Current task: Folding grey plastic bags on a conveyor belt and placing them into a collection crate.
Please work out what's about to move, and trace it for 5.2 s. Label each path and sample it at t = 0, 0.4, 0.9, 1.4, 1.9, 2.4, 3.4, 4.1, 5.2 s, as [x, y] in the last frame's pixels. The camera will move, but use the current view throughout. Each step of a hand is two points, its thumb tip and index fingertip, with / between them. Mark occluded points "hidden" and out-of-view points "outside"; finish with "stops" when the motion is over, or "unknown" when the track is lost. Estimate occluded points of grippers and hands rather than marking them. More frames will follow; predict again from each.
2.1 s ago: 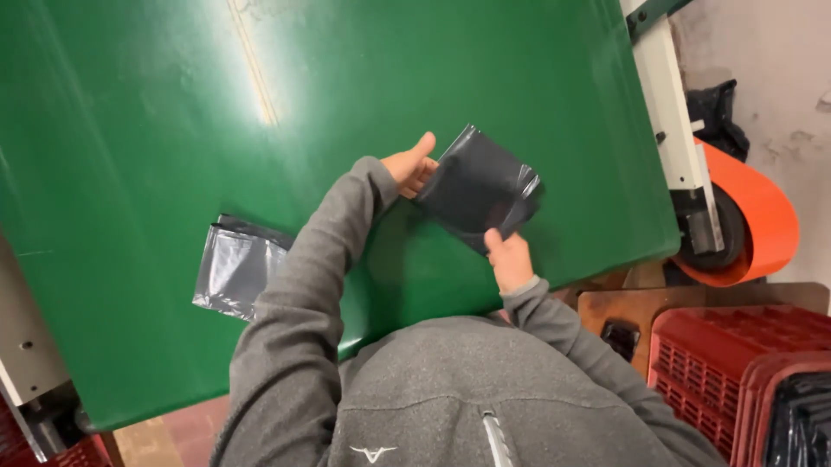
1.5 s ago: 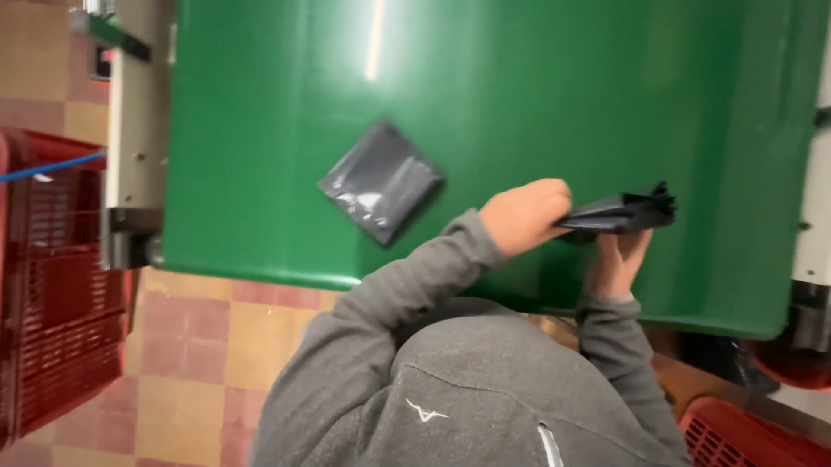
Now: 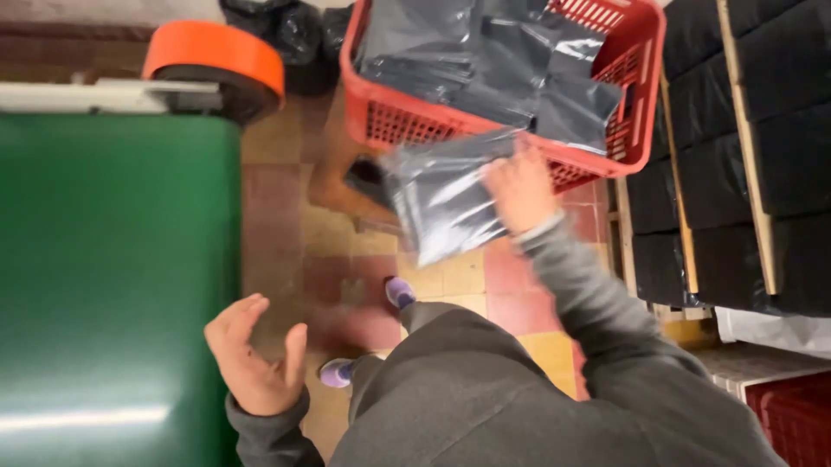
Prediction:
grey plastic bag: [452, 195] [583, 116] [575, 111] hidden hidden hidden hidden hidden hidden
left hand: [300, 323]/[260, 303] [356, 270]/[342, 245] [337, 291]/[317, 272] [258, 420]/[220, 424] outside outside outside outside outside
right hand: [489, 189]/[483, 178] [613, 103]/[620, 88] [603, 102]/[634, 86] [289, 361]/[248, 342] outside/[117, 464] outside/[185, 460] outside outside outside

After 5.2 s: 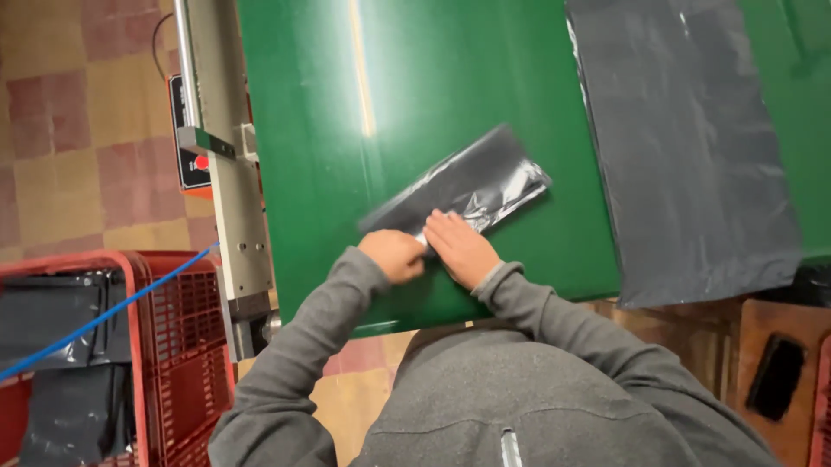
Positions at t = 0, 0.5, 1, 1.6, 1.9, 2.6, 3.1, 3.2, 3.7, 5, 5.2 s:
grey plastic bag: [457, 192] [483, 193] [484, 189] [484, 189] [484, 189] [484, 189] [484, 189] [484, 189] [484, 189] hidden hidden
grey plastic bag: [688, 143] [688, 143] [688, 143] [663, 148] [631, 131] [633, 125] [645, 161] [654, 158] [681, 175] [493, 179] [497, 196]
left hand: [416, 253]/[410, 249] [447, 179]/[440, 187] [560, 268]/[580, 232] [693, 226]/[691, 221] [595, 61]/[589, 68] [670, 101]/[649, 93] [577, 130]/[571, 132] [614, 150]/[581, 133] [670, 219]/[657, 213] [465, 161]/[446, 156] [477, 172]/[453, 152]
right hand: [450, 251]/[431, 226] [502, 218]/[495, 211] [584, 316]/[570, 310] outside [766, 56]/[769, 46] [695, 51]/[695, 31] [743, 177]/[742, 168] [742, 179]/[741, 171] [672, 233]/[669, 219] [511, 199]/[523, 173] [508, 202]/[529, 173]

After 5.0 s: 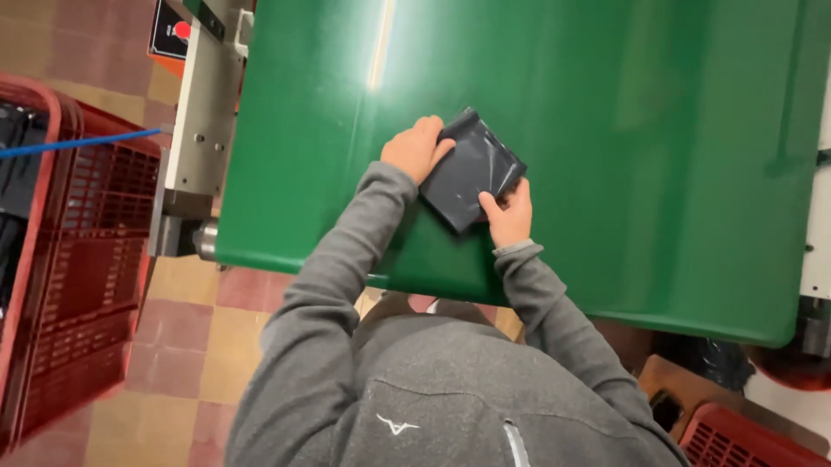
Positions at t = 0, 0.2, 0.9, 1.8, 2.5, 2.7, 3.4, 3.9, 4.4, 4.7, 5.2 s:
grey plastic bag: [473, 170] [469, 188] [638, 385] outside outside hidden hidden hidden hidden hidden hidden
grey plastic bag: hidden hidden hidden hidden hidden [552, 76] [552, 76] [386, 132] [466, 103] [466, 92] [469, 74]
left hand: [452, 142]/[436, 129] [460, 158]/[444, 129] [609, 357]/[638, 352] outside outside [584, 441]/[594, 416] [419, 287]/[416, 234] [393, 271]/[399, 244] [385, 134]/[387, 128] [390, 38]/[381, 33] [426, 46]/[410, 22]
right hand: [483, 195]/[502, 175] [478, 197]/[508, 177] [602, 370]/[641, 349] outside outside outside [497, 245]/[486, 237] [460, 235]/[462, 254] [582, 196]/[570, 230] [552, 52]/[554, 67] [502, 64]/[508, 46]

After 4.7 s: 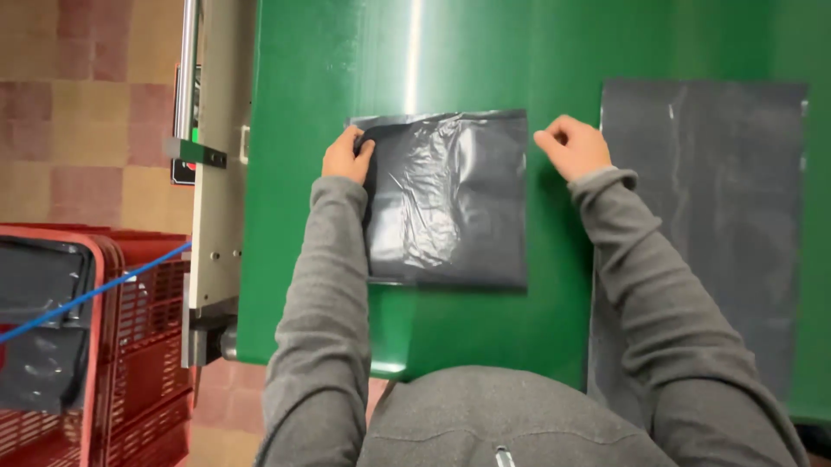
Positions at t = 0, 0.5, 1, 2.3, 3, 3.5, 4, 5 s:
grey plastic bag: [444, 200] [440, 190] [407, 246] [437, 275] [464, 275] [456, 270] stops
grey plastic bag: [704, 240] [704, 240] [704, 240] [704, 240] [704, 240] [664, 249] [627, 232] [619, 236]
left hand: [372, 142]/[363, 138] [402, 155]/[382, 136] [312, 186]/[366, 193] [389, 323]/[390, 315] [446, 291]/[433, 284] [617, 415]/[648, 404] [624, 181]/[616, 175] [669, 230]/[654, 213]
right hand: [537, 137]/[543, 148] [493, 140]/[498, 120] [484, 272]/[474, 266] [404, 335]/[393, 302] [516, 371]/[497, 367] [635, 425]/[634, 408] [768, 230]/[793, 209] [718, 184]/[733, 161]

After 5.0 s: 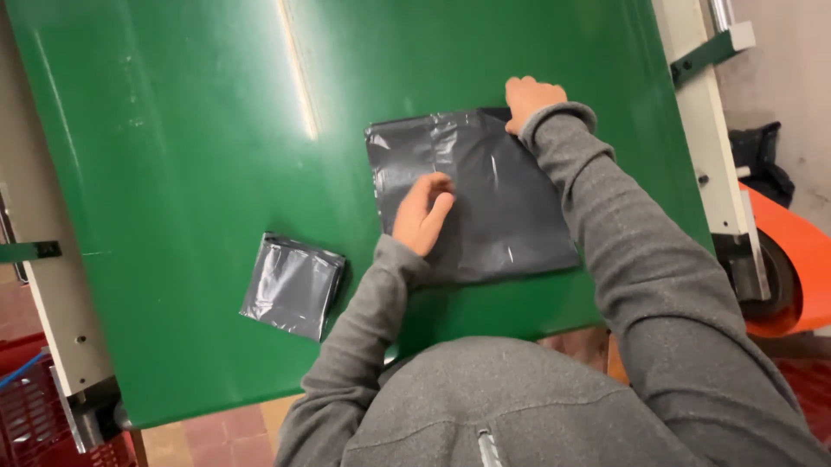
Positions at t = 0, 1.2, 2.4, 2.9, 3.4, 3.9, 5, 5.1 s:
grey plastic bag: [470, 197] [500, 261] [329, 256] [319, 281] outside outside hidden hidden
left hand: [442, 193]/[436, 178] [476, 264]/[477, 282] [265, 270]/[251, 268] [290, 280]/[274, 266] outside outside [294, 398]/[253, 360] [292, 391]/[255, 353]
right hand: [510, 127]/[514, 102] [492, 322]/[481, 308] [320, 289]/[330, 257] [310, 311]/[334, 266] outside outside [347, 343]/[349, 320] [338, 334]/[343, 316]

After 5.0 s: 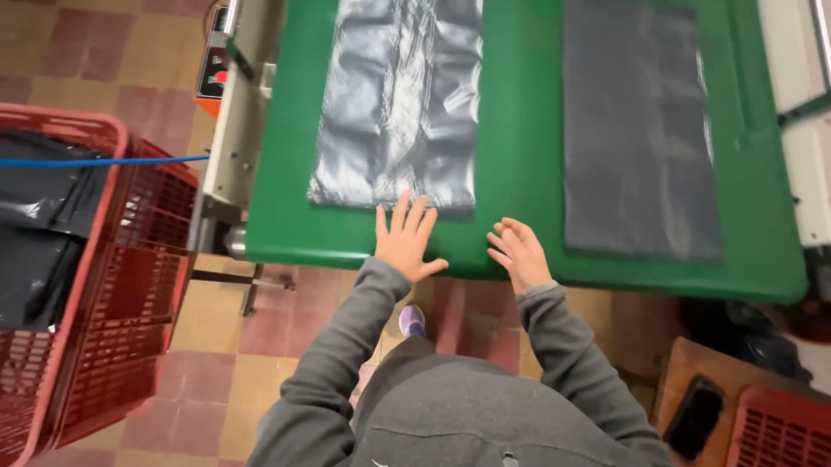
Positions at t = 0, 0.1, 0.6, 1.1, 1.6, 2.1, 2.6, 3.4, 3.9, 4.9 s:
grey plastic bag: [400, 97] [400, 97] [392, 118] [447, 114] [456, 104] [446, 97] [439, 131] [448, 130] [457, 164] [466, 149]
grey plastic bag: [639, 127] [639, 127] [639, 127] [639, 127] [639, 127] [639, 127] [639, 127] [639, 127] [639, 127] [618, 188]
left hand: [445, 266]/[432, 213] [435, 267]/[425, 215] [393, 251]/[399, 233] [380, 97]/[377, 89] [384, 58]/[374, 57] [415, 85]/[432, 101] [364, 121]/[362, 118] [380, 193]/[380, 178] [425, 153]/[415, 164] [598, 274]/[614, 266]
right hand: [509, 235]/[503, 225] [502, 226]/[493, 223] [469, 235]/[485, 198] [572, 115]/[537, 152] [489, 60]/[503, 34] [480, 75]/[480, 61] [487, 168]/[483, 158] [431, 186]/[443, 140] [469, 190]/[464, 192] [619, 332]/[622, 325]

